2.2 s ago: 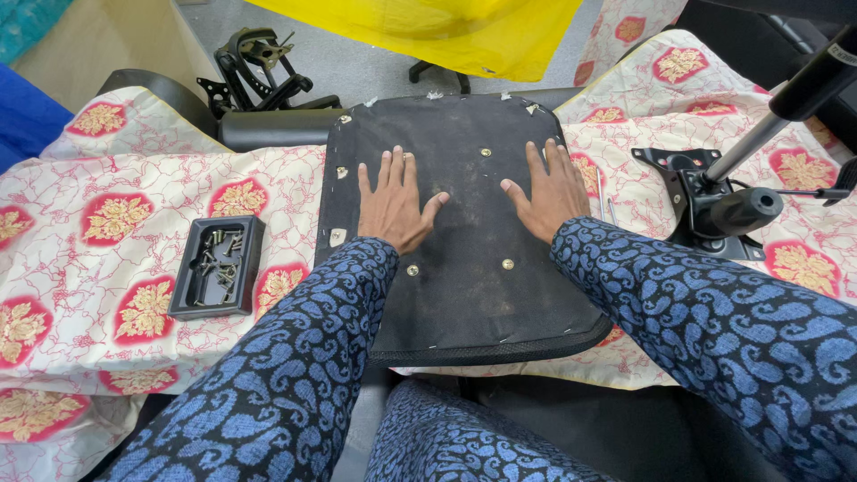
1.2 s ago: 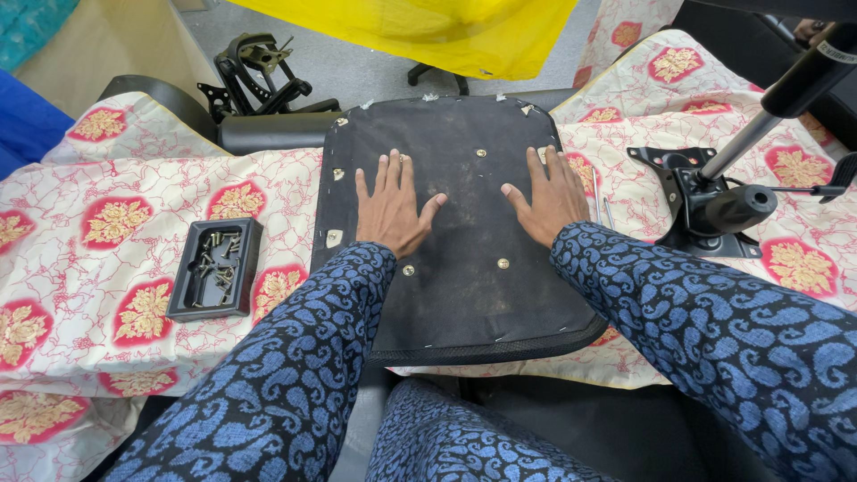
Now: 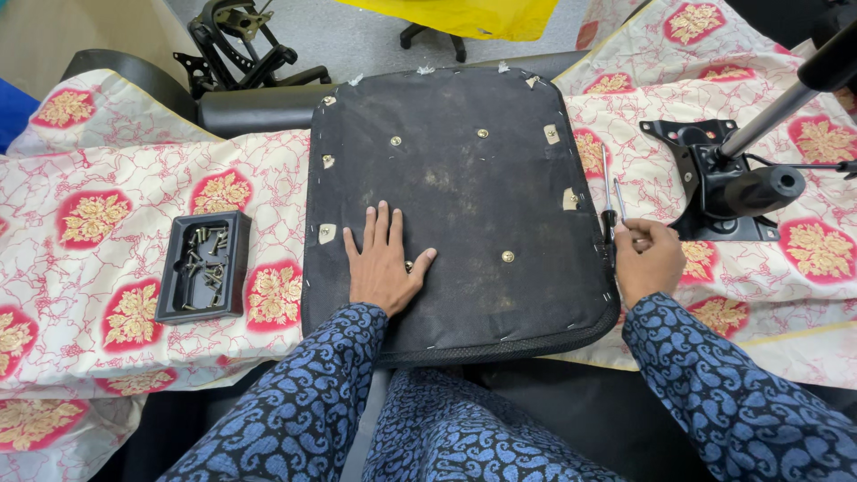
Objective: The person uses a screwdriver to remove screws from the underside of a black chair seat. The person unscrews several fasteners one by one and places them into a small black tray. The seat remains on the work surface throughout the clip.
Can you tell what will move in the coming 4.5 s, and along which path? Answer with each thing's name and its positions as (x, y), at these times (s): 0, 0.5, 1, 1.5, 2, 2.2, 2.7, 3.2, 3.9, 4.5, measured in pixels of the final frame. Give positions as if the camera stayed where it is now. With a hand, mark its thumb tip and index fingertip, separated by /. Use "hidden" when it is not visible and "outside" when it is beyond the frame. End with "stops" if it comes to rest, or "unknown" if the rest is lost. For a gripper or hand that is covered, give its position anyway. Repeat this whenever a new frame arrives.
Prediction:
long black-handled screwdriver: (608, 214) (608, 214) (613, 224) (637, 146) (551, 179) (550, 174) (580, 175) (585, 195) (565, 211) (553, 202)
right hand: (620, 227)/(629, 227) (613, 256)/(633, 249) (608, 256)/(631, 258) (661, 165)/(664, 166) (599, 140)/(622, 117) (589, 127)/(614, 96) (594, 138)/(659, 77) (603, 163)/(662, 116) (563, 179)/(623, 138) (575, 148)/(599, 126)

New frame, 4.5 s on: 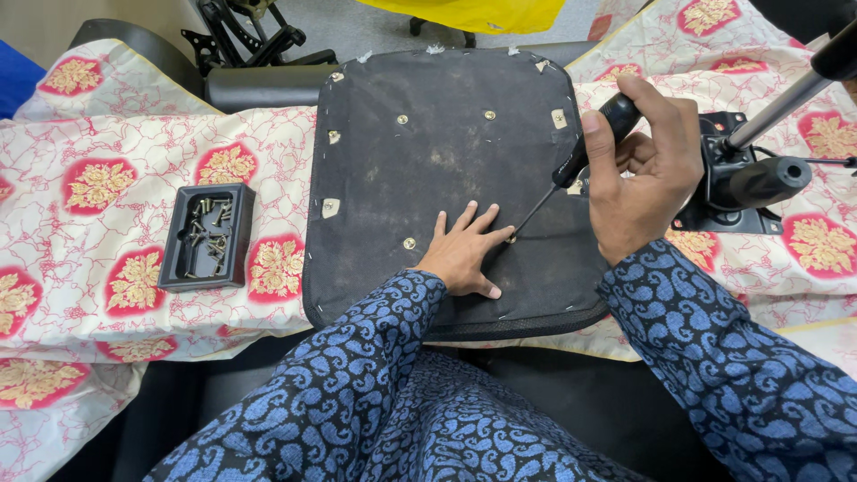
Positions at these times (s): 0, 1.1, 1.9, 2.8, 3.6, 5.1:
long black-handled screwdriver: (570, 170) (567, 170) (558, 193) (571, 173) (570, 169) (563, 166)
right hand: (593, 116)/(620, 92) (591, 113)/(611, 95) (600, 100)/(583, 141) (628, 66)/(601, 114) (632, 62)/(607, 101) (594, 81)/(604, 75)

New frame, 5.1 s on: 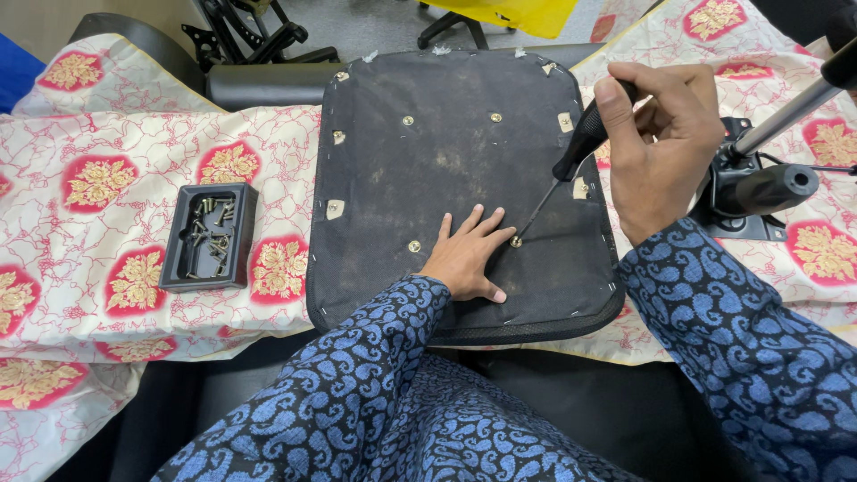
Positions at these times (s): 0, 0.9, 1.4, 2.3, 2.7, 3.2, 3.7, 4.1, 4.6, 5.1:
right hand: (602, 81)/(612, 75) (632, 97)/(624, 71) (623, 105)/(620, 80) (622, 100)/(626, 74) (612, 93)/(624, 72) (609, 90)/(624, 68) (624, 87)/(630, 70) (627, 90)/(634, 54) (606, 97)/(628, 65) (609, 92)/(628, 72)

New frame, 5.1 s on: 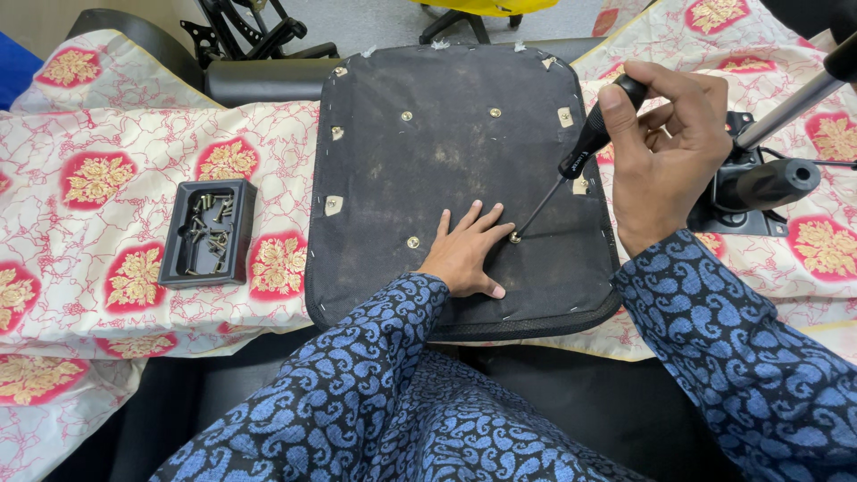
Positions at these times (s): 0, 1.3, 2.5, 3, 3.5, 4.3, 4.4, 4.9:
right hand: (611, 92)/(630, 72) (614, 89)/(627, 76) (621, 80)/(630, 59) (621, 87)/(631, 84) (630, 84)/(634, 74) (618, 79)/(630, 66) (626, 80)/(633, 58) (628, 80)/(635, 61)

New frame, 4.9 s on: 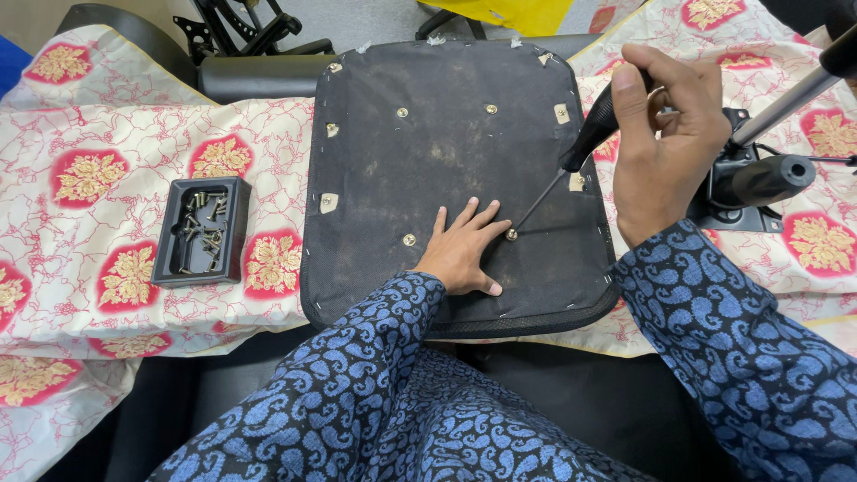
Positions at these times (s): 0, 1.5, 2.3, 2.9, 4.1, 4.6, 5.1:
right hand: (622, 74)/(628, 54) (635, 77)/(627, 54) (614, 72)/(620, 64) (623, 68)/(633, 61) (618, 71)/(630, 56) (635, 65)/(634, 52) (640, 68)/(638, 49)

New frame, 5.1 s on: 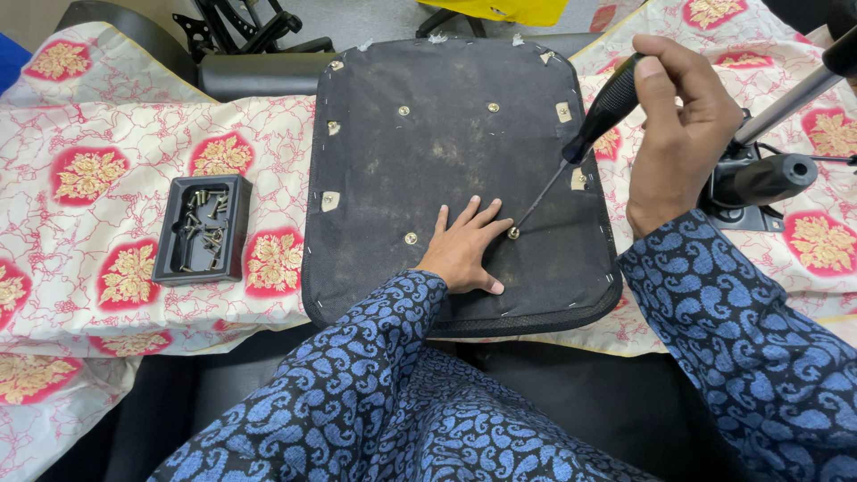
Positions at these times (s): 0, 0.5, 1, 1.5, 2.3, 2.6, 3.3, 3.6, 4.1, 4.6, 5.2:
right hand: (642, 67)/(640, 48) (644, 70)/(639, 42) (657, 70)/(641, 48) (652, 71)/(645, 44) (624, 67)/(636, 49) (643, 69)/(642, 46) (631, 70)/(636, 50) (640, 66)/(638, 48) (641, 69)/(637, 48) (640, 68)/(636, 44) (629, 68)/(631, 48)

